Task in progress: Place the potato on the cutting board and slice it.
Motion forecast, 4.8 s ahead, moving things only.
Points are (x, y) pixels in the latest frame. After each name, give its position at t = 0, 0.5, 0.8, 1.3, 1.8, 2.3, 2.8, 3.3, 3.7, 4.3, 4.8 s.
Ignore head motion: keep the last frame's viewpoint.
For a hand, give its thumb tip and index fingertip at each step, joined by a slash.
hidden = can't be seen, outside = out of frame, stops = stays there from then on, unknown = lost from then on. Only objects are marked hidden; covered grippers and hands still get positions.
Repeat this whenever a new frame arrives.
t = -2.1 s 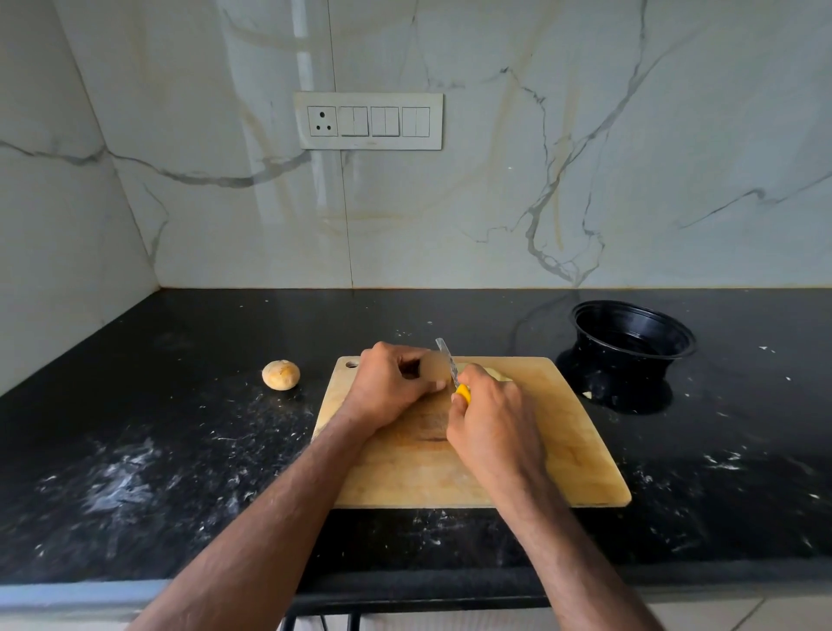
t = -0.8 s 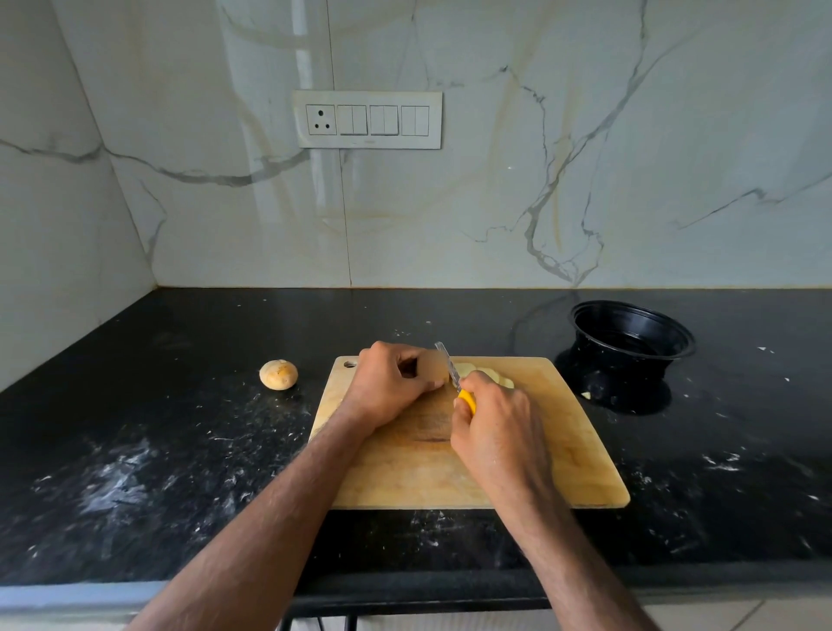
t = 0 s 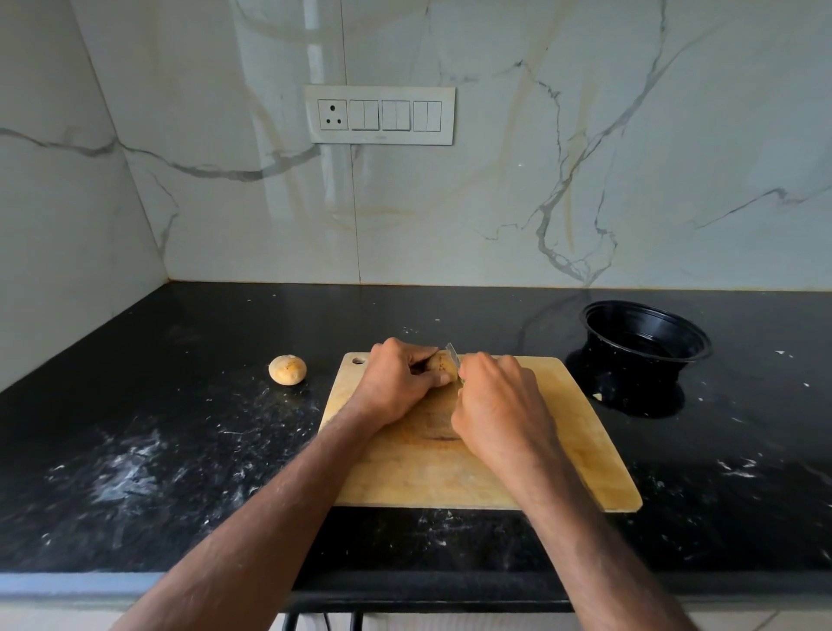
small knife with yellow handle: (456, 362) (457, 380) (461, 386) (468, 394) (476, 380) (461, 373) (457, 371) (448, 365) (447, 384) (459, 393) (476, 383)
left hand: (447, 373)/(438, 379) (447, 377)/(442, 354) (446, 372)/(434, 363) (439, 377)/(438, 350) (446, 378)/(432, 344) (444, 381)/(439, 357) (443, 378)/(437, 364) (442, 373)/(439, 373) (444, 376)/(433, 347) (438, 370)/(432, 370) (438, 376)/(430, 343)
right hand: (466, 385)/(464, 372) (456, 379)/(456, 372) (455, 392)/(452, 373) (475, 401)/(471, 405) (480, 390)/(476, 392) (463, 384)/(464, 369) (465, 392)/(459, 375) (454, 377)/(453, 369) (447, 384)/(446, 374) (465, 402)/(458, 390) (482, 391)/(481, 397)

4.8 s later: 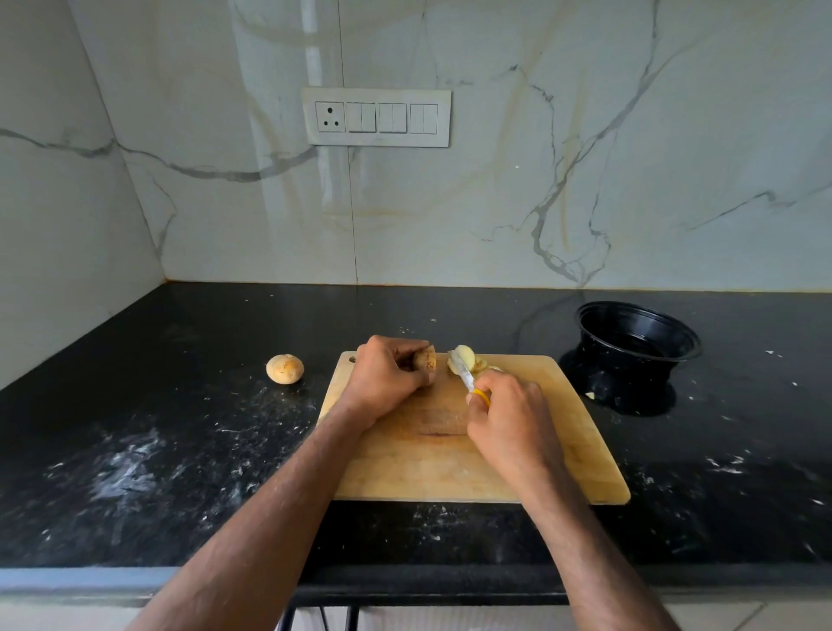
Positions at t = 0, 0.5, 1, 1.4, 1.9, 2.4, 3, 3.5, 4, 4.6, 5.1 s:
small knife with yellow handle: (471, 381) (461, 374) (452, 374) (451, 367) (447, 365) (446, 376) (449, 391) (461, 387) (448, 368) (446, 366) (445, 361)
left hand: (433, 375)/(426, 343) (442, 380)/(428, 347) (442, 372)/(437, 365) (441, 370)/(436, 365) (436, 366)/(433, 376) (435, 367)/(433, 350) (436, 366)/(429, 367) (428, 374)/(426, 363) (433, 370)/(428, 372) (432, 367)/(421, 378) (433, 365)/(424, 378)
right hand: (477, 389)/(476, 395) (465, 382)/(464, 381) (453, 385)/(456, 369) (454, 382)/(451, 364) (455, 376)/(450, 370) (449, 379)/(444, 369) (448, 394)/(444, 376) (468, 395)/(465, 400) (452, 378)/(451, 364) stops

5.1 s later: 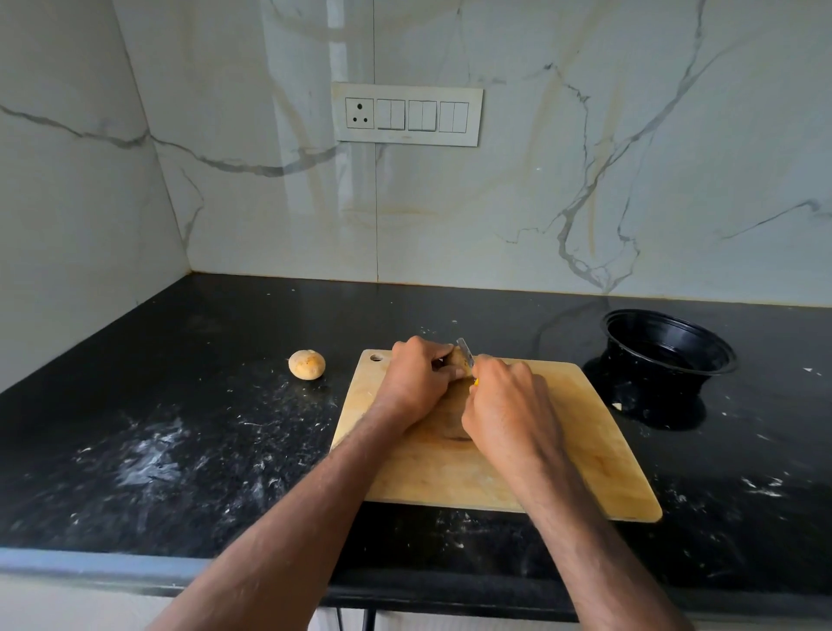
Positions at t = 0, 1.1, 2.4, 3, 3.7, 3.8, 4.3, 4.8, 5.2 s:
small knife with yellow handle: (471, 364) hidden (473, 364) (468, 362) (461, 356) (460, 356) (467, 370) (474, 383) (464, 384)
left hand: (456, 367)/(447, 381) (451, 362)/(455, 347) (446, 367)/(447, 360) (454, 361)/(449, 379) (449, 358)/(455, 367) (449, 357)/(454, 367) (448, 359)/(450, 348) (442, 362)/(448, 352) (446, 364)/(440, 339)
right hand: (482, 383)/(476, 371) (468, 383)/(461, 365) (476, 374)/(478, 362) (475, 380)/(471, 364) (465, 371)/(464, 357) (464, 369)/(463, 356) (462, 382)/(454, 365) (476, 388)/(476, 379) (463, 385)/(463, 372)

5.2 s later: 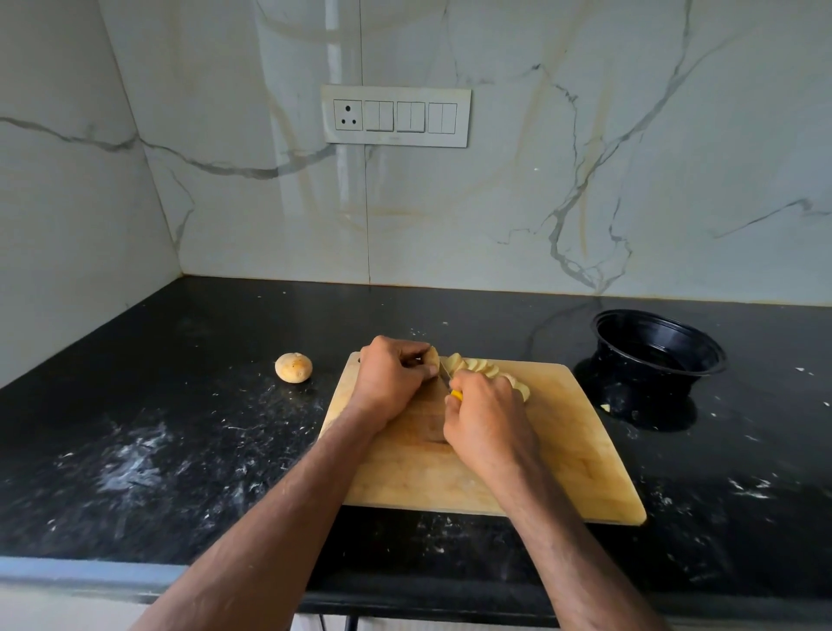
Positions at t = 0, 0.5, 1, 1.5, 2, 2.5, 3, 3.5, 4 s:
small knife with yellow handle: (450, 386) (449, 365) (447, 368) (442, 362) (436, 362) (428, 348) (427, 346) hidden hidden
left hand: (433, 366)/(428, 341) (434, 363)/(436, 356) (431, 362)/(431, 370) (433, 359)/(437, 360) (426, 355)/(434, 356) (422, 354)/(430, 360) (422, 356)/(433, 363) (427, 359)/(441, 357) (427, 359)/(435, 356)
right hand: (449, 388)/(449, 374) (450, 378)/(453, 359) (451, 383)/(449, 369) (444, 375)/(447, 358) (439, 375)/(441, 359) (439, 376)/(436, 360) (439, 377)/(434, 365) (443, 379)/(437, 365) (449, 393)/(443, 381)

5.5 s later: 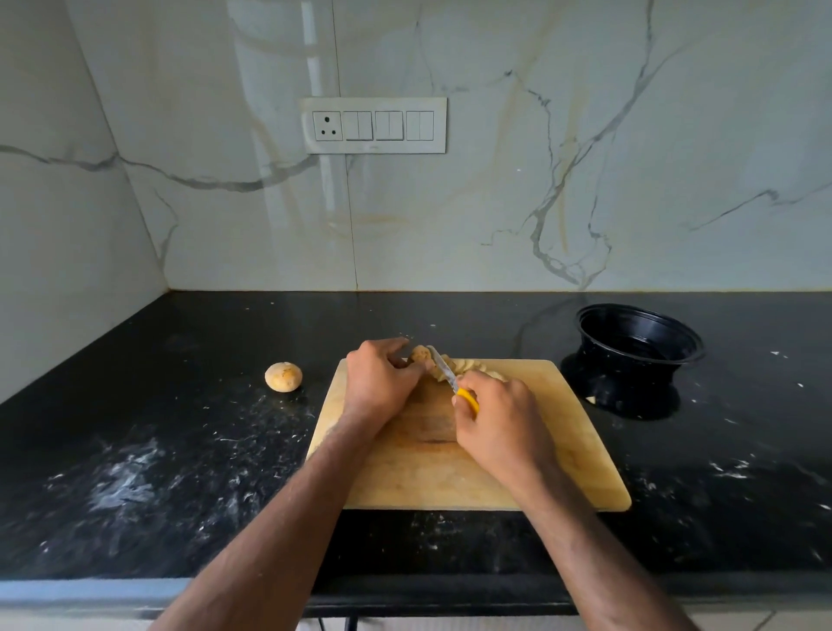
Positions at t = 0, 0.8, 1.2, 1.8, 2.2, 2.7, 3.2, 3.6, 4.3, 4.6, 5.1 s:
small knife with yellow handle: (454, 383) (452, 386) (448, 386) (445, 383) (420, 390) (412, 394) (413, 397) (408, 391) (400, 382) (396, 381) (391, 373)
potato, partly sliced: (421, 358) (398, 379) (399, 386) (399, 383) (392, 374) stops
left hand: (426, 357)/(403, 334) (381, 359)/(390, 345) (406, 383)/(400, 372) (397, 393)/(400, 367) (397, 385)/(394, 360) (395, 391)/(390, 358) (397, 385)/(387, 361) (395, 383)/(386, 360) (392, 379)/(388, 360) (390, 378)/(391, 363) (384, 373)/(389, 361)
right hand: (454, 391)/(452, 376) (454, 399)/(452, 384) (453, 398)/(450, 380) (448, 402)/(445, 380) (422, 402)/(423, 387) (409, 408)/(411, 387) (409, 414)/(413, 391) (405, 413)/(407, 391) (403, 410)/(401, 375) (400, 408)/(398, 371) (400, 400)/(396, 365)

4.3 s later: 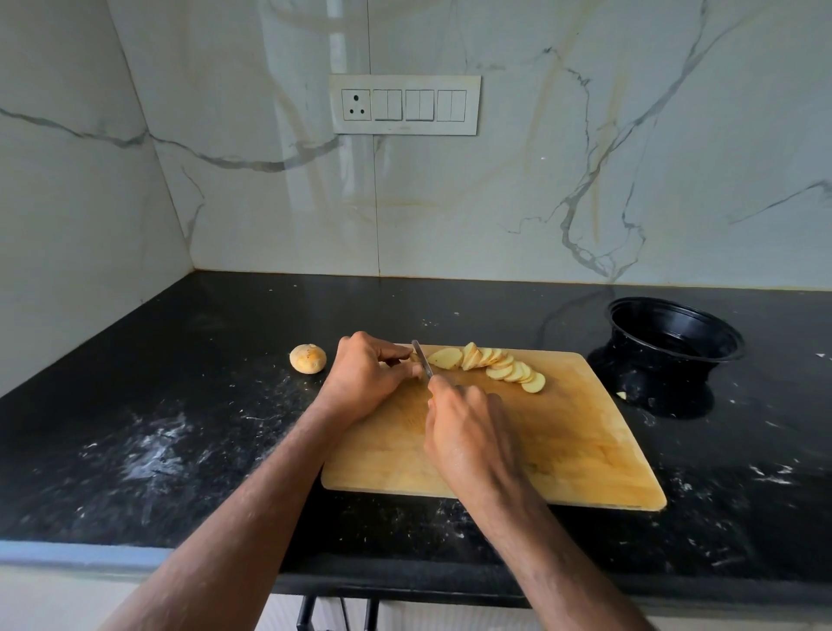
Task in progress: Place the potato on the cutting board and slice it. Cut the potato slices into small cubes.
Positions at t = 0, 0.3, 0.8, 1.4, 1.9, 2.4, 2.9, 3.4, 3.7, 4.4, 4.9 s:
small knife with yellow handle: (426, 368) (423, 367) (418, 358) (440, 377) (460, 394) (540, 348) (558, 352) (551, 355) (546, 351) (525, 364) (508, 353)
potato, partly sliced: (412, 364) (410, 364) (408, 362) (416, 365) (419, 358) (434, 352) stops
small stack of potato slices: (533, 383) (533, 383) (533, 383) (533, 383) (533, 383) (533, 383) (535, 381) (533, 380) (527, 376) (482, 415) (473, 390)
wooden cutting board: (486, 423) (486, 423) (486, 423) (486, 423) (486, 423) (486, 423) (486, 423) (486, 423) (486, 423) (486, 423) (477, 395)
left hand: (418, 365)/(414, 346) (416, 364)/(416, 349) (409, 359)/(415, 347) (413, 364)/(422, 341) (413, 366)/(416, 333) (415, 363)/(407, 335) (545, 381)/(534, 365) (541, 388)/(522, 383) (519, 371)/(519, 382) (479, 405)/(492, 405) (465, 383)/(467, 375)
right hand: (429, 397)/(427, 361) (426, 394)/(425, 357) (426, 386)/(422, 351) (432, 386)/(427, 369) (466, 401)/(460, 392) (543, 367)/(543, 349) (560, 363)/(561, 353) (551, 367)/(550, 347) (546, 365)/(547, 346) (525, 386)/(525, 358) (509, 370)/(507, 338)

